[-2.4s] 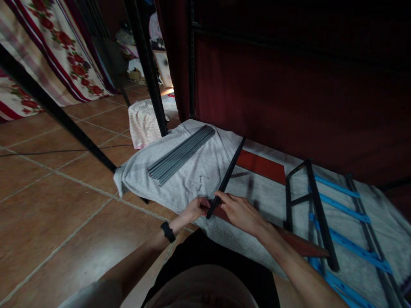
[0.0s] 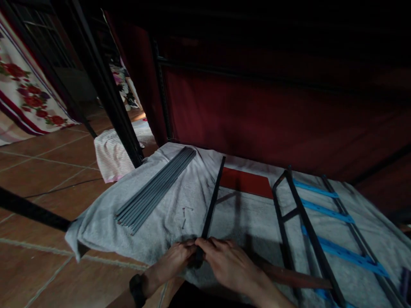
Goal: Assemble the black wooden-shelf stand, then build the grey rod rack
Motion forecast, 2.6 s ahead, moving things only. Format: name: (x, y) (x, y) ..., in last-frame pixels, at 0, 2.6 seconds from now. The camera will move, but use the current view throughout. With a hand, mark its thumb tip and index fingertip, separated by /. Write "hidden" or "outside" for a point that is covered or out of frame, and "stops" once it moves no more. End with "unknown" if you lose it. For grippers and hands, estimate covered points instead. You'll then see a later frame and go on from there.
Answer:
black metal stand with wooden shelves: (252, 224) (245, 204)
left hand: (189, 257)/(198, 260) (223, 167)/(223, 164)
right hand: (210, 258)/(195, 243) (251, 172)/(247, 170)

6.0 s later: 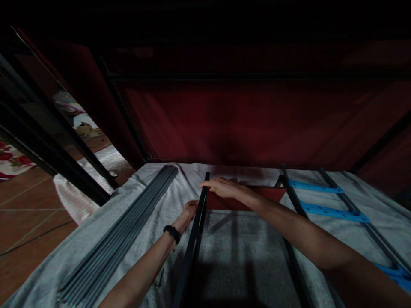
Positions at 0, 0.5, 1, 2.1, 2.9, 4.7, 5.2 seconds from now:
right hand: (210, 191)/(202, 192) (211, 191)/(201, 191) (211, 190)/(201, 189) (212, 191)/(202, 191) (212, 190)/(202, 189) (211, 188)/(201, 184) (212, 189)/(203, 178)

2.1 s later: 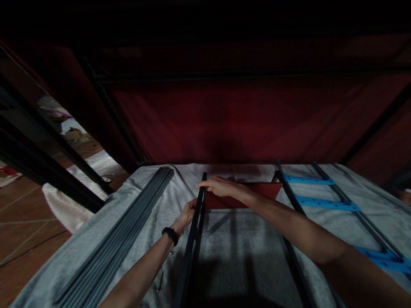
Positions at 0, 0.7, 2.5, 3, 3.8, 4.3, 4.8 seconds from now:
black metal stand with wooden shelves: (241, 238) (242, 238) (241, 235) (243, 240) (258, 246) (251, 255) (250, 250)
right hand: (208, 191)/(198, 191) (208, 190)/(198, 190) (207, 188)/(197, 184) (208, 188)/(199, 178) (214, 188)/(214, 187) (214, 188)/(214, 189) (215, 189)/(211, 181)

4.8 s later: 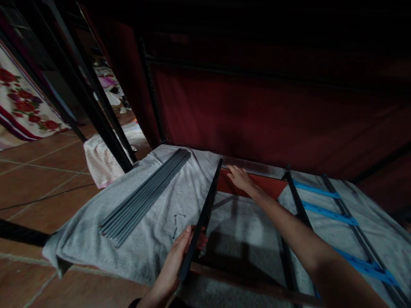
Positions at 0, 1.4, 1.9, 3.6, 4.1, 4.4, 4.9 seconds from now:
black metal stand with wooden shelves: (252, 224) (250, 221) (249, 223) (251, 245) (250, 246) stops
small dark screw: hidden hidden hidden hidden hidden (176, 246) (178, 265)
left hand: (192, 227)/(204, 231) (200, 231)/(205, 229) (192, 225)/(201, 224) (169, 242)/(170, 246) unknown
right hand: (229, 174)/(226, 167) (240, 179)/(233, 169) (247, 182)/(244, 167) (224, 296)/(215, 270) (219, 294)/(208, 268) (214, 292)/(205, 266) (207, 282)/(192, 259)

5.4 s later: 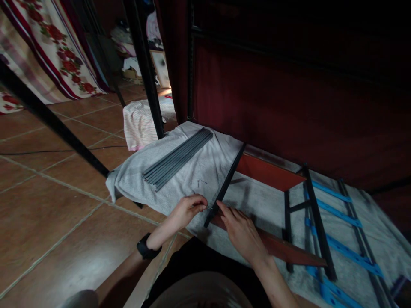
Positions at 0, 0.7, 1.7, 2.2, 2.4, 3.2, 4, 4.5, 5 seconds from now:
left hand: (206, 207)/(207, 210) (207, 205)/(210, 209) (212, 206)/(212, 209) (214, 208)/(216, 206) (214, 206)/(214, 201) (216, 204)/(209, 207) (216, 211)/(211, 207) (216, 207)/(210, 207) (215, 206)/(211, 206)
right hand: (229, 219)/(217, 202) (226, 220)/(217, 203) (225, 218)/(218, 201) (225, 217)/(217, 202) (225, 217)/(217, 202) (225, 217)/(217, 202) (226, 217)/(218, 213) stops

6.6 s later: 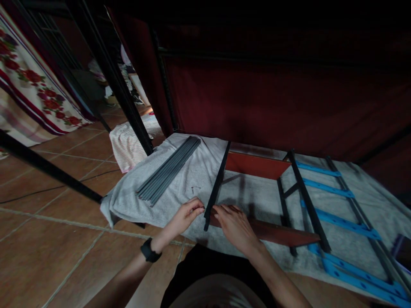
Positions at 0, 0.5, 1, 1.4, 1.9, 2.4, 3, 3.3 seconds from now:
right hand: (217, 215)/(209, 211) (217, 215)/(210, 211) (233, 220)/(226, 211) (246, 222)/(240, 215) stops

